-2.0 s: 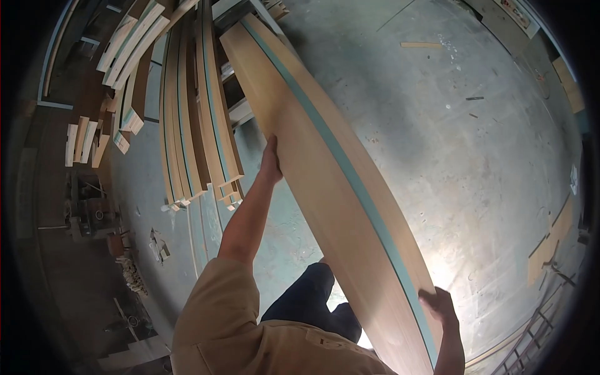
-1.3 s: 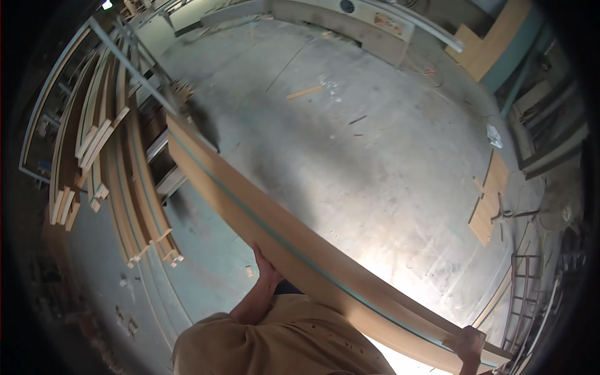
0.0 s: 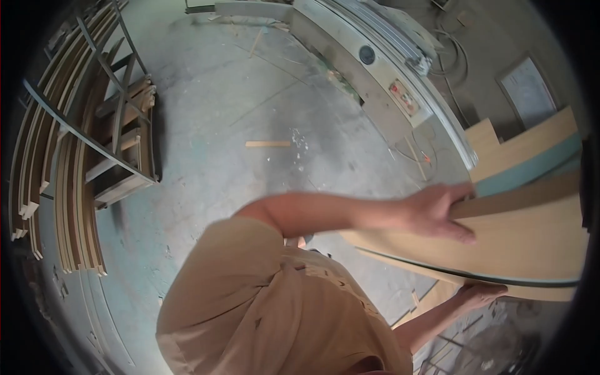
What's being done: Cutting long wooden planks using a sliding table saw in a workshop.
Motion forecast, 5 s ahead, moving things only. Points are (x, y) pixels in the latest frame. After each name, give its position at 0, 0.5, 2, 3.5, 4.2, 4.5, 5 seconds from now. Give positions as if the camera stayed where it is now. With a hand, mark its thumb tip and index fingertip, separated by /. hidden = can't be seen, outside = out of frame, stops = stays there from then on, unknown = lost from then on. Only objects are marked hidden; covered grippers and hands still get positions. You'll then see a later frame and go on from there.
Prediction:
long wooden plank with green stripe and handwriting: (506, 248) (437, 35) outside outside outside stops
left hand: (474, 236)/(476, 196) (429, 15)/(418, 6) outside outside outside outside outside
right hand: (508, 283)/(503, 272) (505, 56)/(506, 58) outside outside outside outside outside/(352, 2)

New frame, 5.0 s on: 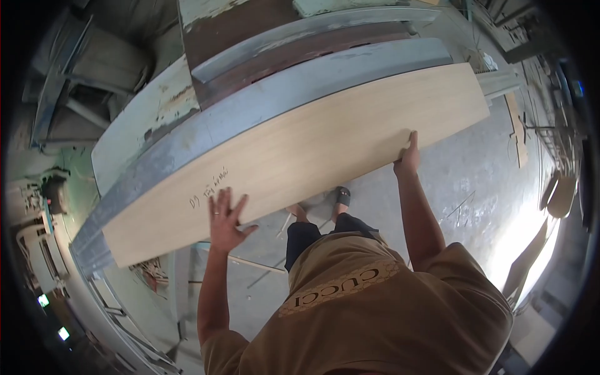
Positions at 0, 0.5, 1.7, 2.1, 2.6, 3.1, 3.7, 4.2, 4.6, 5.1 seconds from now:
long wooden plank with green stripe and handwriting: (305, 155) (311, 147) (361, 108) (351, 115) (382, 122) (428, 123) (482, 111) (490, 110) (494, 112) (487, 110)
metal sliding saw carriage with crosscut fence: (267, 108) (274, 100) (327, 66) (282, 76) (331, 77) (387, 74) (453, 77) (454, 75) (471, 75) (470, 73)
left hand: (254, 229)/(244, 197) (271, 216)/(269, 187) (319, 176)/(324, 144) (357, 161)/(357, 130) (420, 167)/(427, 140) (478, 160)/(482, 136) (478, 122)/(472, 113) (465, 131)/(453, 137) (468, 131)/(459, 136) (449, 134)/(439, 142)
right hand: (413, 132)/(405, 135) (413, 130)/(411, 135) (437, 107)/(436, 114) (467, 121)/(456, 130) (501, 133)/(492, 142) (522, 132)/(514, 140) (531, 125)/(523, 128) (536, 128)/(527, 125) stops

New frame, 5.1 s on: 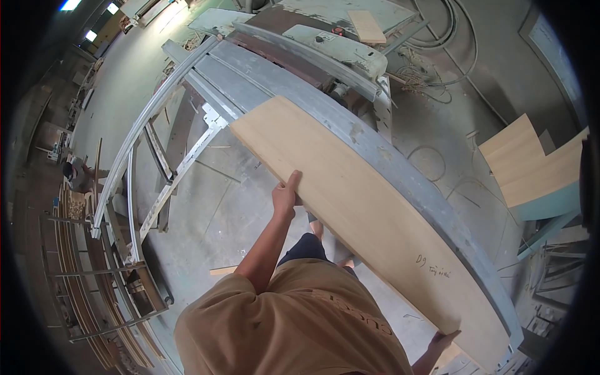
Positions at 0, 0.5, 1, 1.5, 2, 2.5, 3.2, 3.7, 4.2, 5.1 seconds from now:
long wooden plank with green stripe and handwriting: (398, 230) (375, 223) (369, 216) (381, 197) (368, 188) (371, 191) (370, 168) (366, 155) (354, 141) (344, 122)
metal sliding saw carriage with crosscut fence: (361, 139) (350, 132) (350, 132) (350, 132) (295, 171) (294, 178) (294, 173) (289, 159) stops
left hand: (296, 171)/(297, 180) (265, 151)/(265, 173) (302, 192)/(291, 189) (325, 163)/(296, 164) (268, 157)/(271, 173) (266, 163)/(271, 179) (271, 164)/(273, 183) (267, 145)/(261, 158) (288, 103)/(266, 100) (282, 84)/(262, 83)
right hand: (462, 331)/(456, 321) (431, 317)/(415, 320) (424, 255)/(438, 244) (427, 229)/(445, 219) (429, 235)/(447, 226) (432, 245)/(451, 233) (441, 213)/(460, 203) (445, 197)/(456, 198) (445, 208)/(456, 214) (445, 178)/(456, 190)

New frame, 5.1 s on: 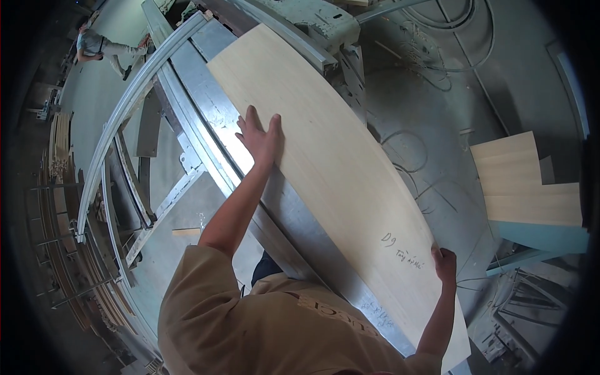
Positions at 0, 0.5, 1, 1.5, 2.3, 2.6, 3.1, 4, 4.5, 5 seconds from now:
long wooden plank with green stripe and handwriting: (352, 187) (344, 173) (335, 163) (316, 133) (298, 112) (298, 110) (305, 113) (312, 126) stops
metal sliding saw carriage with crosscut fence: (286, 220) (286, 220) (286, 220) (286, 220) (286, 220) (286, 220) (286, 220) (251, 174) stops
left hand: (279, 118)/(251, 108) (265, 98)/(238, 92) (267, 94)/(240, 89) (273, 98)/(245, 83) (256, 24)/(248, 29) (254, 22)/(247, 28) (262, 62)/(252, 45) (273, 63)/(249, 49) stops
right hand: (433, 251)/(438, 261) (429, 229)/(435, 242) (394, 219)/(409, 201) (316, 205)/(328, 174) (325, 215)/(338, 185) (325, 216)/(338, 187) (324, 217)/(337, 188) (312, 204)/(323, 175) (313, 203)/(323, 174) (314, 209)/(334, 183)

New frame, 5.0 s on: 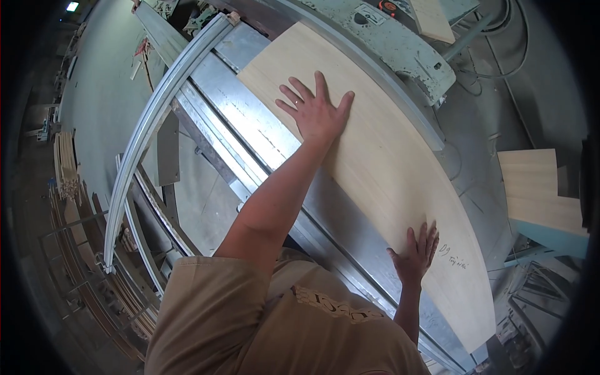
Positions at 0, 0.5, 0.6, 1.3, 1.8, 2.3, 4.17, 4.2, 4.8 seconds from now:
long wooden plank with green stripe and handwriting: (394, 178) (395, 183) (397, 183) (398, 183) (397, 182) (396, 182) (418, 217) (420, 220) (426, 232)
metal sliding saw carriage with crosscut fence: (328, 220) (327, 220) (329, 220) (327, 218) (324, 214) (321, 211) (336, 240) (338, 241) (348, 249)
left hand: (351, 95)/(315, 72) (350, 93)/(314, 70) (351, 93)/(314, 70) (350, 94)/(315, 69) (349, 92)/(314, 69) (347, 92)/(313, 69) (333, 80)/(298, 57) (332, 80)/(298, 57) (353, 95)/(315, 70)
right hand: (389, 251)/(410, 230) (406, 272)/(432, 254) (406, 272)/(432, 254) (405, 272)/(431, 254) (405, 271)/(429, 255) (404, 271)/(428, 255) (401, 268)/(423, 252) stops

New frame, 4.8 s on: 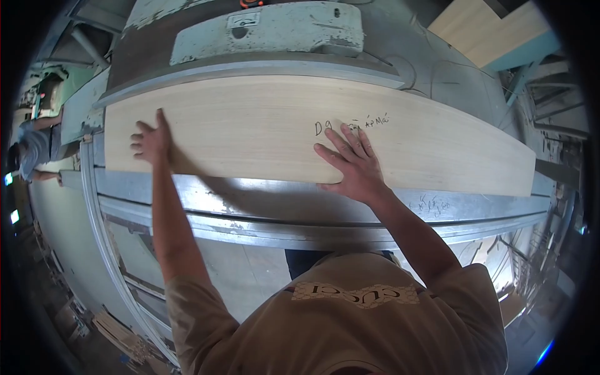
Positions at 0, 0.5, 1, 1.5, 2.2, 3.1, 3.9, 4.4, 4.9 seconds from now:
long wooden plank with green stripe and handwriting: (319, 131) (335, 132) (356, 134) (361, 138) (379, 135) (378, 135) (401, 142) (423, 145) (434, 150)
metal sliding saw carriage with crosscut fence: (295, 211) (324, 215) (340, 212) (356, 213) (377, 218) (382, 213) (403, 217) (432, 213) (444, 213)
left hand: (161, 111)/(137, 122) (272, 102)/(222, 106) (263, 103)/(215, 106) (270, 102)/(222, 104) (258, 103)/(214, 106) (258, 101)/(213, 103) (337, 107)/(294, 105) (419, 124)/(385, 117) (415, 123)/(380, 115)
right hand: (324, 185)/(318, 147) (317, 185)/(311, 146) (444, 189)/(451, 161) (448, 194)/(454, 165) (444, 196)/(452, 168) (444, 194)/(452, 167) (439, 191)/(445, 163) (436, 190)/(443, 161) (498, 195)/(505, 173)

